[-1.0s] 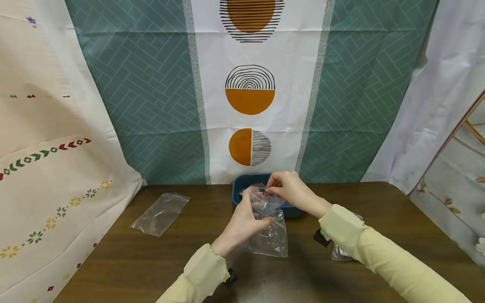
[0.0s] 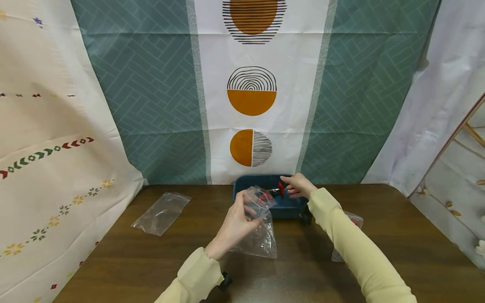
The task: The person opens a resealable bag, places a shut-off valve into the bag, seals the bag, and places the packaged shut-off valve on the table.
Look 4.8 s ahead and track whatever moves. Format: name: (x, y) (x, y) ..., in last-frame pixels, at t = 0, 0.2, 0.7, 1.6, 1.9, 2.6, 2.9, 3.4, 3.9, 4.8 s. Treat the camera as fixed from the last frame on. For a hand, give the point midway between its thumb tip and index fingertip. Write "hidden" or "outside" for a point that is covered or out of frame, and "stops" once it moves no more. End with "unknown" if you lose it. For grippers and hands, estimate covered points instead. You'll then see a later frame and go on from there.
black shut-off valve with red handwheel: (276, 190) (276, 190) (274, 191) (272, 193) (271, 192) (273, 177) (276, 174) (278, 169) (275, 171) (271, 196)
left hand: (253, 206) (254, 206) (253, 206) (250, 208) (248, 207) (249, 206) (252, 205) (259, 206) (259, 205) (264, 206)
right hand: (283, 179) (283, 180) (279, 185) (274, 192) (271, 188) (276, 171) (280, 166) (281, 161) (279, 160) (269, 184)

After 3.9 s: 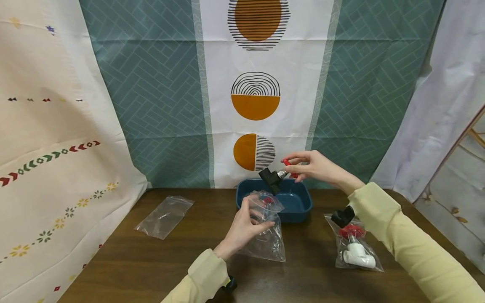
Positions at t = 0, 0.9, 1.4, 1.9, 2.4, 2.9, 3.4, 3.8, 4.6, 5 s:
clear resealable bag: (267, 230) (269, 236) (269, 238) (272, 238) (273, 241) (272, 241) (273, 245) (273, 245) (285, 249) (284, 248)
black shut-off valve with red handwheel: (278, 176) (275, 201) (274, 205) (278, 212) (278, 220) (278, 228) (280, 232) (280, 234) (286, 244) (286, 243)
left hand: (263, 209) (267, 211) (271, 214) (266, 207) (266, 209) (267, 209) (270, 211) (272, 214) (272, 229) (268, 234)
right hand: (283, 165) (272, 189) (271, 194) (272, 201) (273, 210) (276, 214) (277, 215) (281, 218) (283, 226) (282, 225)

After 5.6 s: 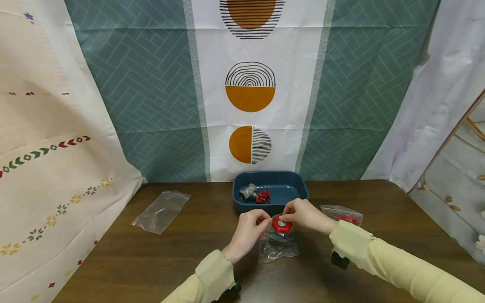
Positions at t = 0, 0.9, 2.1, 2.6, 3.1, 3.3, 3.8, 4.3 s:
clear resealable bag: (278, 241) (277, 241) (277, 244) (277, 243) (277, 242) (276, 238) (279, 225) (281, 223)
left hand: (270, 222) (269, 224) (270, 223) (269, 221) (267, 219) (265, 217) (263, 206) (264, 208)
right hand: (280, 220) (292, 234) (290, 235) (291, 220) (296, 224) (298, 218) (300, 204) (299, 202)

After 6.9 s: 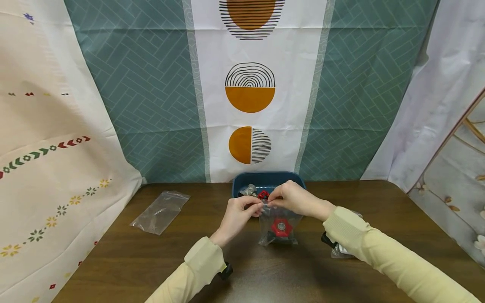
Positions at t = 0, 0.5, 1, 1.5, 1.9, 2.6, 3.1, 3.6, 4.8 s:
right hand: (266, 206) (266, 208) (267, 208) (267, 207) (267, 207) (273, 207) (272, 206) (276, 206) (279, 206)

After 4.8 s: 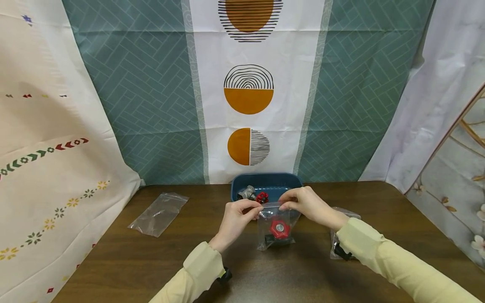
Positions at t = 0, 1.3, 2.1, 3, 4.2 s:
left hand: (261, 209) (259, 210) (258, 210) (258, 208) (270, 220)
right hand: (278, 207) (282, 207) (287, 207) (291, 205) (290, 209)

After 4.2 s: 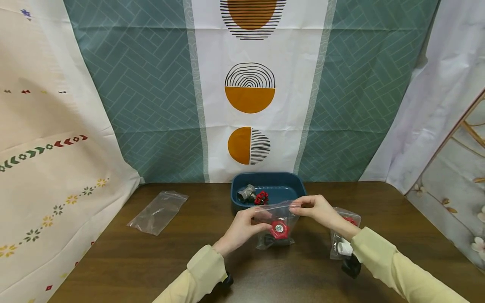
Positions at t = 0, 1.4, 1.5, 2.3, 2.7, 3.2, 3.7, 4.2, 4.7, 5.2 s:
clear resealable bag: (276, 226) (291, 237) (292, 238) (296, 241) stops
black shut-off valve with red handwheel: (278, 232) (294, 250) (295, 251) (301, 254) stops
left hand: (269, 220) (280, 223) (281, 224) (282, 229) (270, 223) (252, 223) (223, 210) (187, 198) (159, 200) (157, 207)
right hand: (289, 209) (296, 222) (297, 222) (301, 228) (301, 227) (300, 226) (301, 227) (301, 227) (304, 226) (307, 221)

